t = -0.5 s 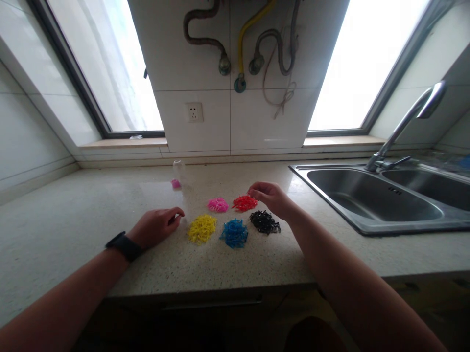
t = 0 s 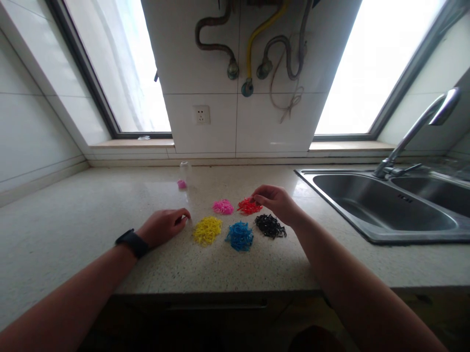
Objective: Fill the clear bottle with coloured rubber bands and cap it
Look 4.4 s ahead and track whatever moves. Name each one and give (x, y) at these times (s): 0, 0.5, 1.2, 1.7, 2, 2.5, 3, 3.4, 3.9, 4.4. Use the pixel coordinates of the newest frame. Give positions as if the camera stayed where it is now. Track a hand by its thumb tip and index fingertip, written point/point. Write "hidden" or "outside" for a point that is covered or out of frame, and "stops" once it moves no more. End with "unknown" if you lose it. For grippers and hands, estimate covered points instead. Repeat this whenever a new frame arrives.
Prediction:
right hand: (254, 198)/(253, 197) (241, 204)/(240, 202) (237, 203)/(228, 198) (272, 196)/(268, 191) (272, 194)/(267, 193) stops

